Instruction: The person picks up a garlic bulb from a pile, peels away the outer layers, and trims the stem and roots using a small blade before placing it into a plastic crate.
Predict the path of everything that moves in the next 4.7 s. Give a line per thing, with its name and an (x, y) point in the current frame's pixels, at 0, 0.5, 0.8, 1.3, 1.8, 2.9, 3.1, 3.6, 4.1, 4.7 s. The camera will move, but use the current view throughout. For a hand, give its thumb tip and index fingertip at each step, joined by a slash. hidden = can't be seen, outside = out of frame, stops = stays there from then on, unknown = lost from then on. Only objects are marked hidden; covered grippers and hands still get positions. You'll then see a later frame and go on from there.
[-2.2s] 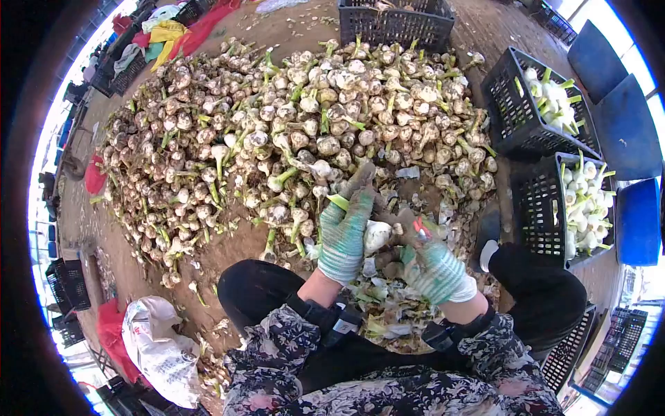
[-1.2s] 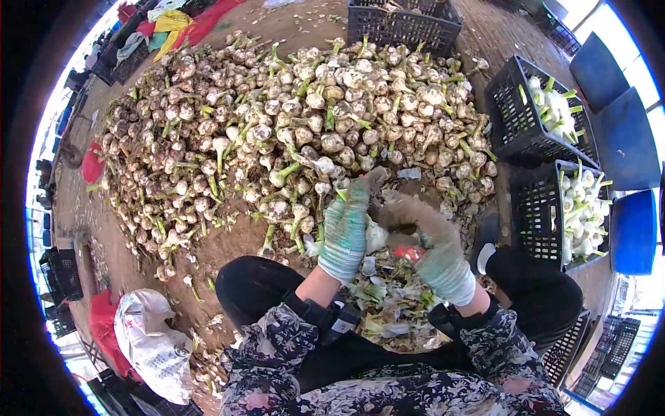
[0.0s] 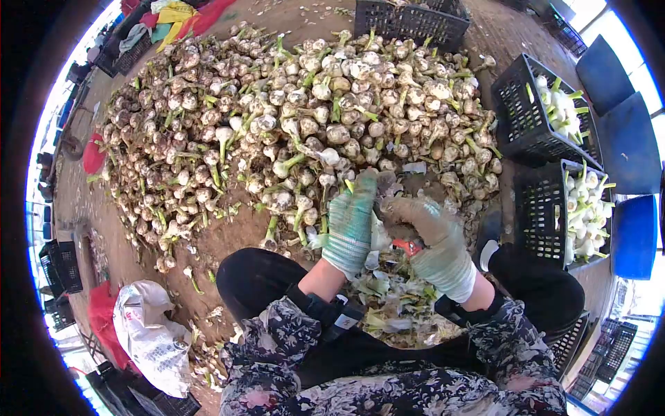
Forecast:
small red-handled knife: (404, 245) (419, 202) (417, 207) (413, 216) (408, 227) (345, 207) (352, 197) (377, 162) (397, 183) (400, 201)
garlic bulb with thin green stem: (378, 236) (390, 221) (379, 217) (391, 232) (375, 224) hidden hidden hidden hidden hidden
garlic bulb with green stem: (304, 205) (304, 205) (304, 205) (304, 205) (304, 205) (304, 205) (317, 199) (362, 178) (375, 186) (376, 191)
left hand: (368, 177)/(391, 183) (372, 182)/(379, 168) (398, 204)/(396, 180) (374, 179)/(387, 181) (354, 180)/(372, 192) (362, 194)/(356, 175) (341, 187)/(337, 171) (314, 167)/(336, 167) (364, 195)/(336, 154) (349, 183)/(356, 168)
right hand: (394, 237)/(391, 207) (407, 201)/(392, 195) (397, 194)/(379, 190) (356, 216)/(348, 209) (394, 220)/(392, 194) (349, 207)/(346, 186) (306, 217)/(292, 206) (368, 154)/(358, 150) (374, 172)/(372, 160) (387, 190)/(384, 174)

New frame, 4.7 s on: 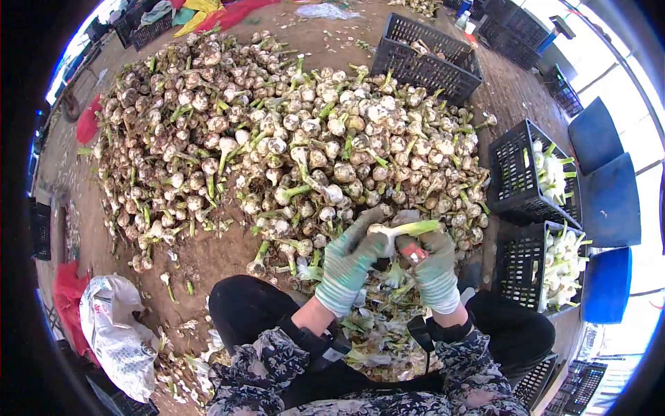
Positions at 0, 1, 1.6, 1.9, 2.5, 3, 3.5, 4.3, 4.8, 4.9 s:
small red-handled knife: (415, 254) (440, 257) (432, 303) (453, 253) (455, 272) (438, 282) (403, 284) (401, 280) (405, 292) (406, 297)
garlic bulb with green stem: (384, 238) (389, 242) (394, 253) (400, 263) (404, 268) (405, 269) (371, 256) (363, 251) (360, 252) (368, 256)
left hand: (380, 235)/(382, 220) (404, 256)/(396, 221) (411, 279)/(402, 224) (414, 288)/(420, 240) (412, 291)/(420, 252) (411, 289)/(422, 255) (384, 246)/(380, 213) (367, 216)/(381, 212) (369, 223)/(388, 225) (375, 225)/(390, 227)
right hand: (404, 243)/(402, 227) (426, 253)/(422, 239) (421, 306)/(416, 280) (426, 263)/(427, 241) (434, 271)/(423, 262) (429, 275)/(431, 263) (404, 272)/(411, 257) (405, 270)/(402, 263) (404, 288)/(404, 278) (403, 291)/(410, 266)

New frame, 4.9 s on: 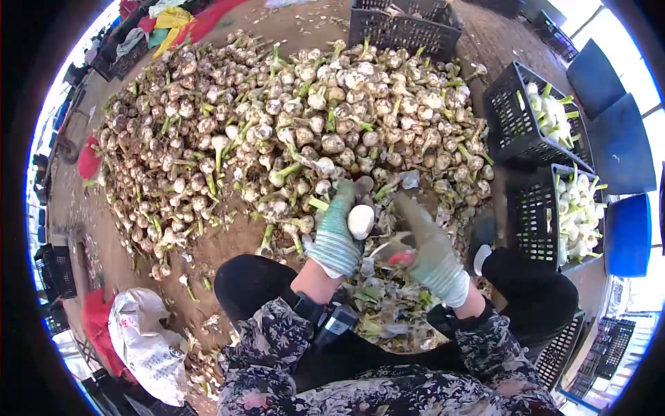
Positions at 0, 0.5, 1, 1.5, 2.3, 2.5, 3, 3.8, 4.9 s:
small red-handled knife: (396, 256) (391, 231) (387, 206) (382, 185) (390, 199) (385, 206) (420, 208) (438, 217) (409, 218)
garlic bulb with brownish stem: (306, 224) (306, 224) (319, 210) (335, 194) (359, 201) (363, 203) (376, 212) (380, 221) (390, 224)
left hand: (347, 182)/(368, 184) (382, 210)/(369, 194) (311, 193)/(303, 185) (335, 186)/(316, 170) (374, 214)/(338, 168) (348, 191)/(342, 176) (360, 203)/(371, 185) (387, 245)/(379, 185) (393, 238)/(388, 194)
right hand: (391, 249)/(396, 221) (448, 203)/(440, 189) (317, 211)/(316, 206) (362, 183)/(356, 170) (374, 191)/(370, 180) (381, 198)/(379, 182) (411, 203)/(408, 188) (422, 221)/(420, 212) (403, 205)/(401, 198)

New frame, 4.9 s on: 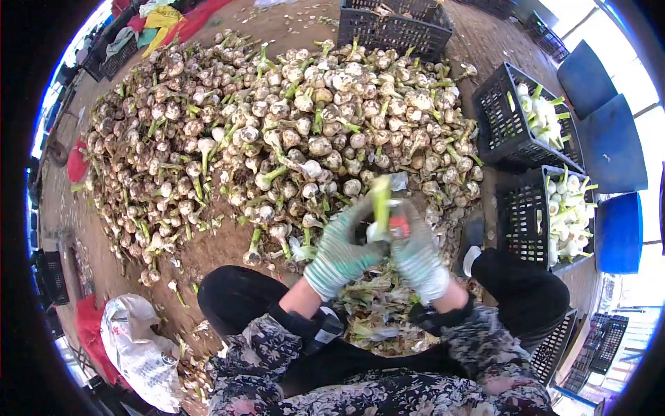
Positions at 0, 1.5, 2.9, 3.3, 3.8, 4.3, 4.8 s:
small red-handled knife: (398, 225) (377, 252) hidden hidden (362, 234) (407, 222) (408, 228)
garlic bulb with brownish stem: (378, 230) (360, 221) hidden hidden hidden hidden hidden
garlic bulb with pale green stem: (281, 232) (281, 232) (281, 232) (276, 229) (310, 224) (371, 216) (373, 215)
left hand: (381, 245)/(376, 200) (358, 210)/(348, 177) (365, 227)/(338, 196) (331, 214)/(312, 188) (325, 201)/(338, 192) (372, 238)/(352, 190) (382, 234)/(361, 189)
right hand: (392, 212)/(390, 203) (375, 236)/(381, 213) (414, 212)/(393, 188) (274, 249)/(273, 236) (354, 225)/(343, 208) (390, 213)/(396, 195) (395, 218)/(393, 204)

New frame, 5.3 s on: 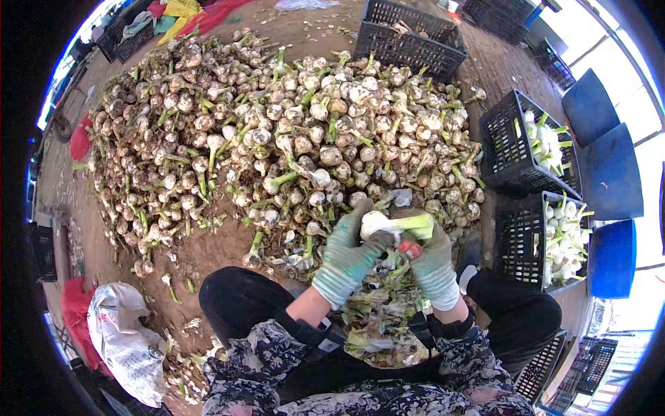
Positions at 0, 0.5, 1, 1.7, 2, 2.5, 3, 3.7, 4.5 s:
small red-handled knife: (407, 248) (443, 251) (428, 265) (444, 257) (391, 282) (385, 264) (396, 266) (274, 274) (326, 251)
garlic bulb with pale green stem: (376, 226) (382, 245) (397, 257) (402, 253) (370, 245) (370, 240) (352, 241) hidden hidden
left hand: (384, 233)/(370, 203) (401, 264)/(392, 223) (399, 277)/(400, 230) (403, 272)/(403, 235) (385, 239)/(376, 206) (356, 216)/(364, 203) (349, 224)/(356, 194) (361, 235)/(341, 204) (348, 235)/(341, 215)
right hand: (407, 241)/(405, 219) (439, 239)/(430, 226) (413, 258)/(409, 240) (425, 257)/(423, 239) (393, 269)/(396, 255) (376, 253)/(388, 225) (383, 267)/(390, 239) (274, 267)/(269, 250) (331, 259)/(327, 234)

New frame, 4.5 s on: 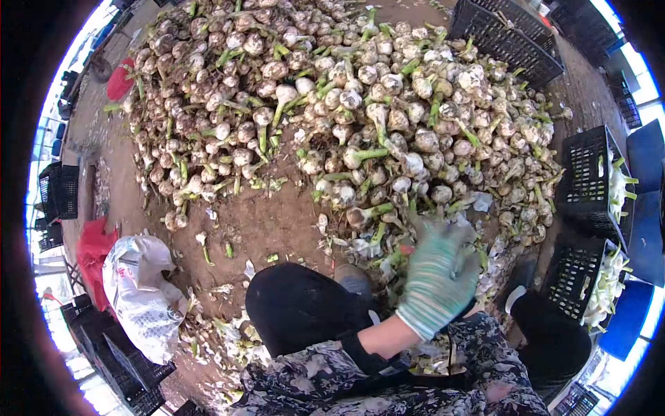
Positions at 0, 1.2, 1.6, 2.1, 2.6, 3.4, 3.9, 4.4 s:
small red-handled knife: (405, 250) (543, 287) (535, 286) (529, 287) (519, 305) (527, 322) (536, 334) (547, 306)
garlic bulb with thick green stem: (359, 216) (467, 229) (477, 251) (478, 250) (468, 244) (476, 248) (467, 251) (478, 263)
left hand: (466, 257)/(464, 233) (511, 274)/(498, 224) (520, 305)/(529, 254) (530, 285)/(522, 246) (527, 287)/(511, 237) (531, 303)/(527, 248) (530, 311)/(525, 251) (528, 321)/(534, 249)
right hand: (409, 259)/(410, 231) (535, 273)/(535, 242) (536, 272)/(530, 247) (532, 275)/(535, 257) (523, 291)/(531, 267) (528, 307)/(543, 289) (543, 319)/(539, 297) (537, 300)/(552, 253)

